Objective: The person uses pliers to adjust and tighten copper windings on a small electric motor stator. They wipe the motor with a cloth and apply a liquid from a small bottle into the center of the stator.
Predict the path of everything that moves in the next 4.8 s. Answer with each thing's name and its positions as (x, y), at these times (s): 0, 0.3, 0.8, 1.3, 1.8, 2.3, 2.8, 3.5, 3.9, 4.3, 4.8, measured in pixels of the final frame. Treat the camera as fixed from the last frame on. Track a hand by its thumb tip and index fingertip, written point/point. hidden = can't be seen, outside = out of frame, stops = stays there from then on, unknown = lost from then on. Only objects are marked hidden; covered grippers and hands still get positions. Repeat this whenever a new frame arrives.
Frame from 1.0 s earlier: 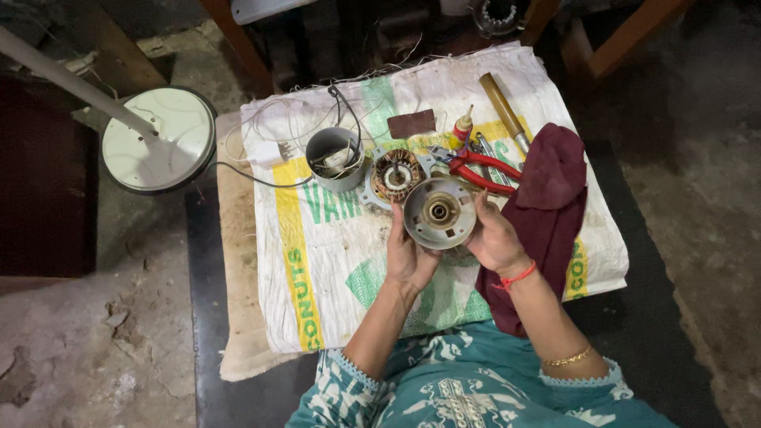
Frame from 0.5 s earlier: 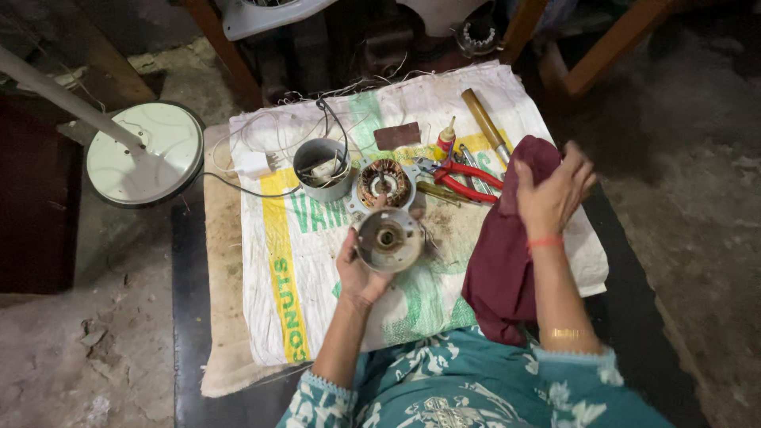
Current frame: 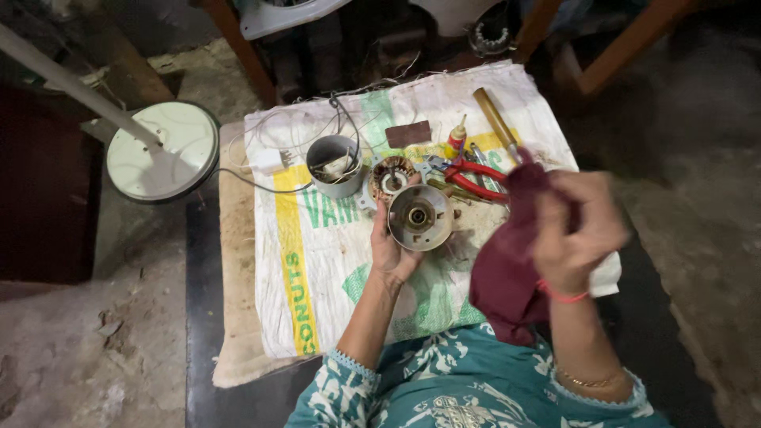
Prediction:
round metal motor end cover: (420, 218) (419, 215) (434, 219) (423, 213) (404, 177) (407, 174) (414, 178) (421, 178) (417, 168) (414, 179) (416, 176)
maroon cloth: (517, 250) (513, 257) (511, 265) (511, 260) (482, 232) (490, 255) (482, 265) (487, 265) (481, 236) (486, 267) (487, 260)
left hand: (377, 200)/(418, 179) (398, 197)/(428, 182) (418, 192)/(442, 186) (408, 180)/(432, 182) (364, 162)/(401, 147) (373, 157)/(408, 142) (376, 159)/(413, 143) (384, 160)/(417, 142) (385, 167)/(416, 146) (380, 164)/(406, 145) (396, 148)/(414, 137)
right hand: (552, 195)/(557, 186) (415, 232)/(415, 221) (439, 224)/(438, 221) (428, 242)/(424, 234) (478, 158)/(477, 138) (414, 186)/(409, 164) (433, 190)/(433, 185) (441, 194)/(433, 181) (416, 162)/(407, 146) (430, 226)/(403, 211) (442, 190)/(432, 179)

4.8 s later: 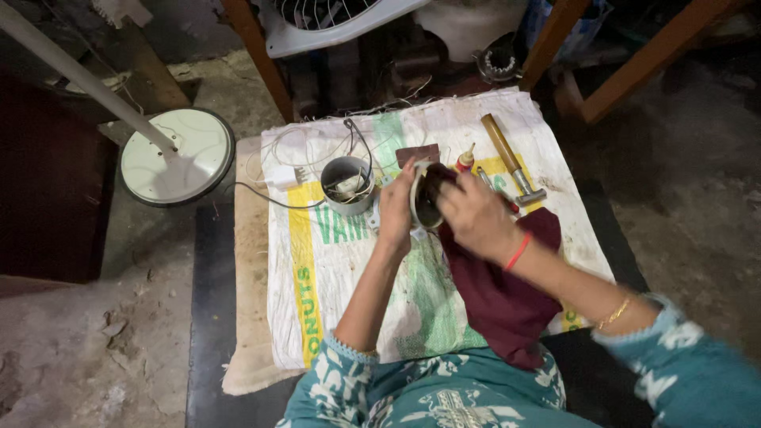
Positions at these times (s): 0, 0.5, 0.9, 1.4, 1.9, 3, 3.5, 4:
round metal motor end cover: (427, 195) (416, 204) (424, 216) (430, 213) (436, 215) stops
maroon cloth: (499, 283) (508, 274) (484, 280) stops
small yellow and red oil bottle: (465, 163) (465, 163) (463, 162) (478, 182) (485, 198) (469, 202) (469, 203) (464, 215)
left hand: (409, 168)/(425, 157) (377, 191)/(404, 171) (384, 200)/(437, 189) (389, 197)/(439, 188) (394, 200)/(441, 192) stops
right hand: (452, 210)/(443, 199) (527, 201)/(518, 193) (449, 171)/(468, 157) (477, 203)/(479, 168) (482, 208)/(487, 185) (461, 210)/(467, 187) (464, 211)/(470, 189) (459, 224)/(463, 205)

